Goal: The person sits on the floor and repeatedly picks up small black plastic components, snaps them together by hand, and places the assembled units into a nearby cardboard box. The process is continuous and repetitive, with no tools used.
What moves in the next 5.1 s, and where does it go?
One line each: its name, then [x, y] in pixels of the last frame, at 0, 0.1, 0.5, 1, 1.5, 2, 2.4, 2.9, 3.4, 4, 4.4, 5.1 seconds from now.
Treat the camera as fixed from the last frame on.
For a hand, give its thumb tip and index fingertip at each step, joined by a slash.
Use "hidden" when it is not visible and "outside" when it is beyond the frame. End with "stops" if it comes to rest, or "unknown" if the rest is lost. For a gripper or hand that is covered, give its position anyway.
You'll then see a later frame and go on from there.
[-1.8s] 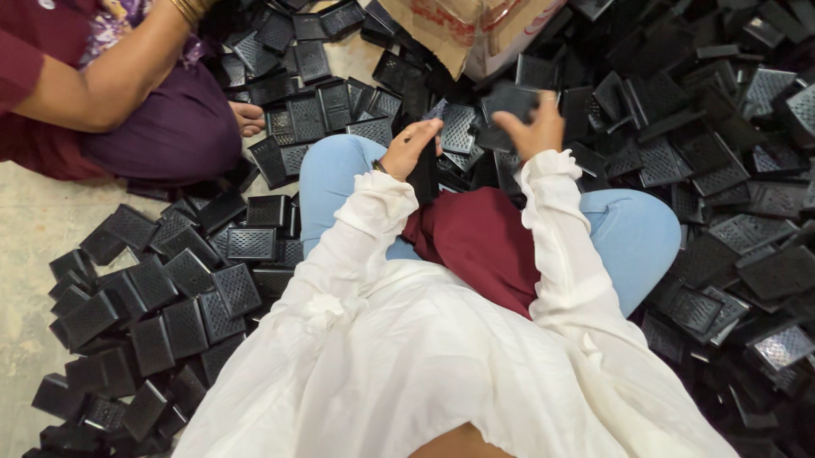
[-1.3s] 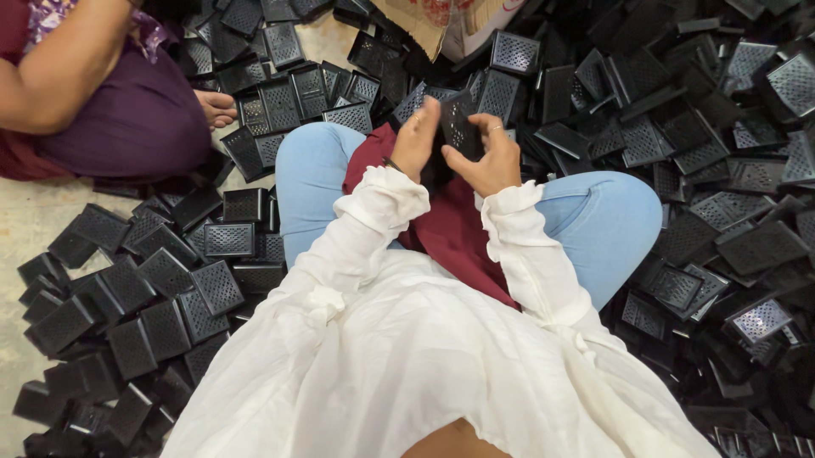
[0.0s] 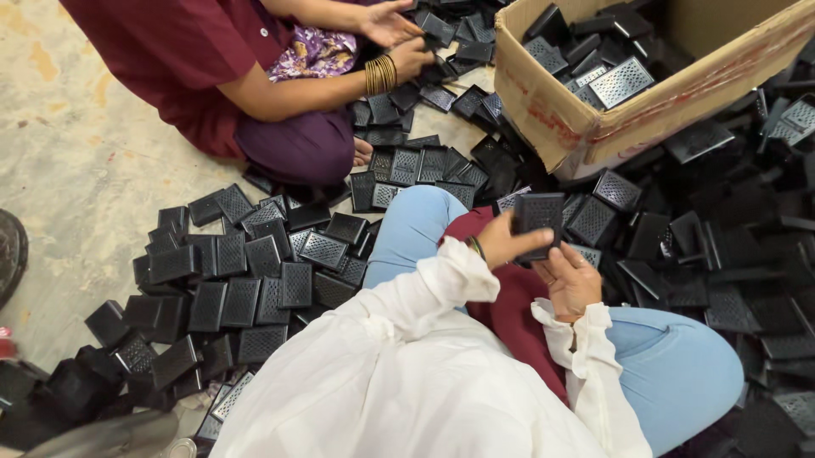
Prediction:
black plastic case half: hidden hidden hidden hidden hidden [550, 203] [535, 238] [517, 247] [520, 250] [532, 247] [553, 257] [560, 278]
black perforated plastic case half: hidden hidden hidden hidden hidden hidden hidden hidden hidden hidden [645, 233] [595, 247]
left hand: [543, 236]/[537, 216] [541, 253]/[537, 235] [520, 258]/[516, 237] [501, 245]/[501, 234] [553, 278]/[558, 236] [589, 262]/[586, 216] [558, 227]/[552, 199] [526, 214]/[527, 212] [527, 214]/[531, 222] [551, 210]/[553, 224] [573, 218]/[571, 230] [581, 227]/[586, 252]
right hand: [556, 254]/[553, 241] [557, 258]/[557, 245] [540, 234]/[540, 229] [561, 207]/[576, 188] [568, 282]/[582, 250] [625, 241]/[643, 235] [583, 266]/[619, 235] [589, 263]/[596, 252] [584, 267]/[603, 263] [625, 269]/[639, 261] [607, 267]/[612, 259] [608, 246]/[607, 236]

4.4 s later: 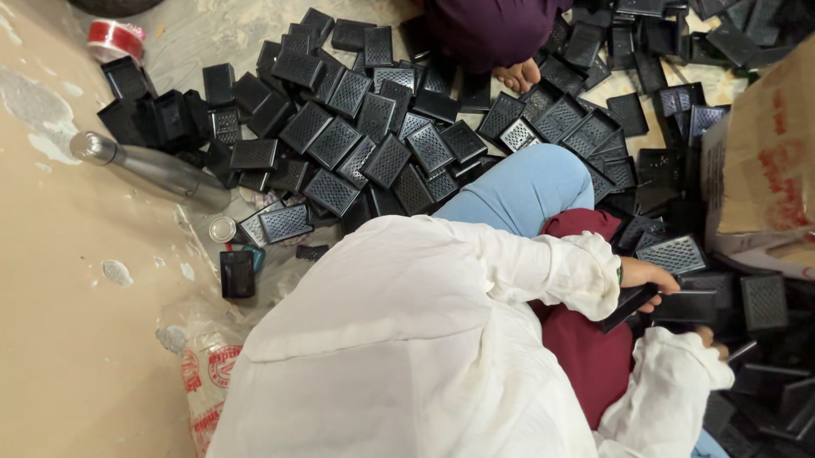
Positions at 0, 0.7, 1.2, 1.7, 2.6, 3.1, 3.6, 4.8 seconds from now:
black plastic case half: [628, 307] [617, 329] [652, 309] [631, 303] [668, 318] [771, 306] hidden hidden
black perforated plastic case half: [736, 352] [689, 333] [668, 318] [637, 308] [675, 316] [779, 306] hidden hidden
left hand: [685, 290]/[672, 298] [686, 304]/[667, 328] [683, 286]/[675, 291] [672, 283]/[675, 287] [647, 322]/[658, 304] [712, 313]/[746, 303] unknown
right hand: [664, 351]/[676, 348] [704, 343]/[713, 333] [644, 328]/[677, 319] [609, 317]/[641, 308] [667, 346]/[676, 340] [704, 371]/[736, 380] [660, 304]/[726, 301] outside

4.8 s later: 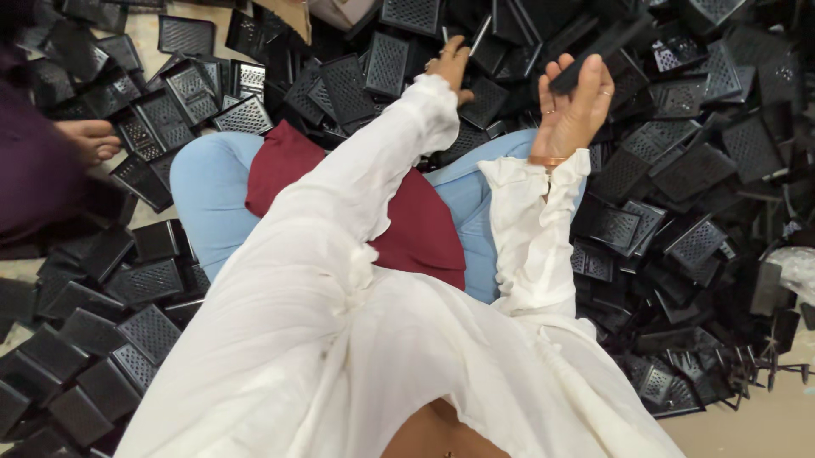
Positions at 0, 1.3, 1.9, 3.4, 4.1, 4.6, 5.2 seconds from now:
black perforated plastic case half: [588, 61] [539, 50] [371, 118] [347, 112] [367, 98] hidden hidden
black plastic case half: hidden hidden [348, 116] [345, 115] [366, 101] hidden hidden
left hand: [468, 90]/[467, 40] [472, 134]/[485, 78] [285, 53]/[349, 60] [305, 72]/[341, 55] [361, 119]/[359, 91] unknown
right hand: [581, 64]/[585, 58] [529, 64]/[542, 52] [369, 152]/[381, 111] [383, 130]/[370, 118] [406, 96]/[409, 91] [424, 131]/[451, 103] [588, 38]/[599, 33]

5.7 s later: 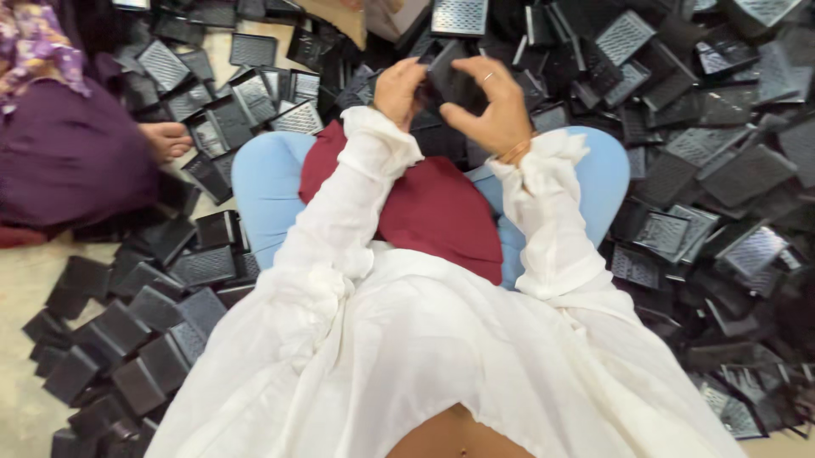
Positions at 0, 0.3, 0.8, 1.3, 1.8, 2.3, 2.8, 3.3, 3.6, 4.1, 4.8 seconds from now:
cardboard box: [367, 17] [367, 17] [367, 17] [367, 17] [367, 17] [367, 17] outside outside outside outside [332, 51]
black perforated plastic case half: [455, 79] [402, 107] [396, 118] [384, 112] [377, 114] [415, 124] hidden hidden hidden hidden hidden
black plastic case half: [423, 94] [376, 104] [391, 121] [379, 114] [375, 117] [414, 127] hidden hidden hidden hidden hidden
black perforated plastic case half: hidden hidden hidden hidden hidden hidden hidden hidden hidden [582, 55] [433, 116]
left hand: [427, 61]/[436, 56] [327, 67]/[379, 52] [360, 79]/[391, 69] [363, 68]/[378, 69] [383, 97]/[374, 70] [409, 143]/[405, 119] outside outside outside outside [388, 115]/[406, 103]
right hand: [452, 107]/[464, 64] [391, 135]/[402, 94] [389, 148]/[399, 107] [389, 160]/[395, 119] [401, 146]/[402, 116] [427, 107]/[426, 87] [498, 79]/[514, 57] [558, 16]/outside [471, 50]/[480, 7] [581, 64]/[614, 30] [449, 112]/[454, 96]

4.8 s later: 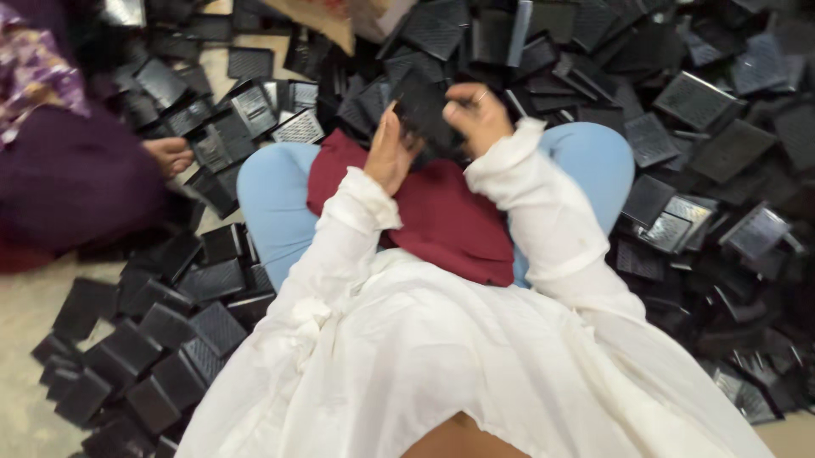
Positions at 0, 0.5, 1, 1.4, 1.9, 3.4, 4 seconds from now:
black plastic case half: [418, 112] [393, 134] [417, 121] [393, 123] [405, 125] hidden hidden
black perforated plastic case half: [436, 114] [440, 121] [424, 115] [405, 121] [410, 124] hidden hidden
black plastic case half: [520, 34] [520, 34] [520, 34] [520, 34] [520, 34] [530, 24] [355, 121]
left hand: [392, 114]/[408, 103] [385, 95]/[384, 83] [418, 102]/[413, 113] [348, 86]/[394, 75] [402, 99]/[400, 80] unknown
right hand: [452, 109]/[455, 93] [430, 105]/[438, 89] [419, 132]/[443, 87] [408, 146]/[414, 110] [405, 154]/[412, 115] [513, 38]/[541, 27] [413, 94]/[410, 74]

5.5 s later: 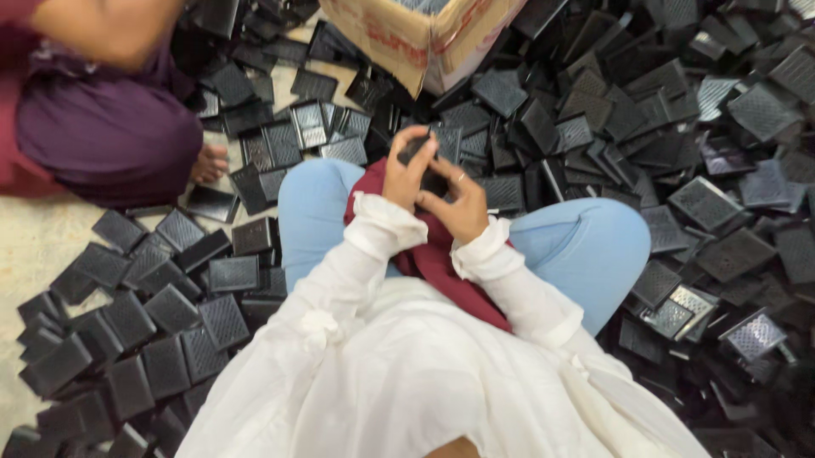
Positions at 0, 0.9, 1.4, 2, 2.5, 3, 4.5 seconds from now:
black plastic case half: hidden [540, 114] [513, 110] [409, 205] [423, 194] [424, 175] hidden
black perforated plastic case half: hidden [444, 149] [444, 149] [447, 147] [440, 179] [433, 172] hidden
right hand: [419, 197]/[429, 162] [520, 132]/[539, 94] [508, 116]/[510, 97] [447, 153]/[474, 125] [439, 179]/[447, 162] [426, 192]/[437, 163] [559, 117]/[573, 110]

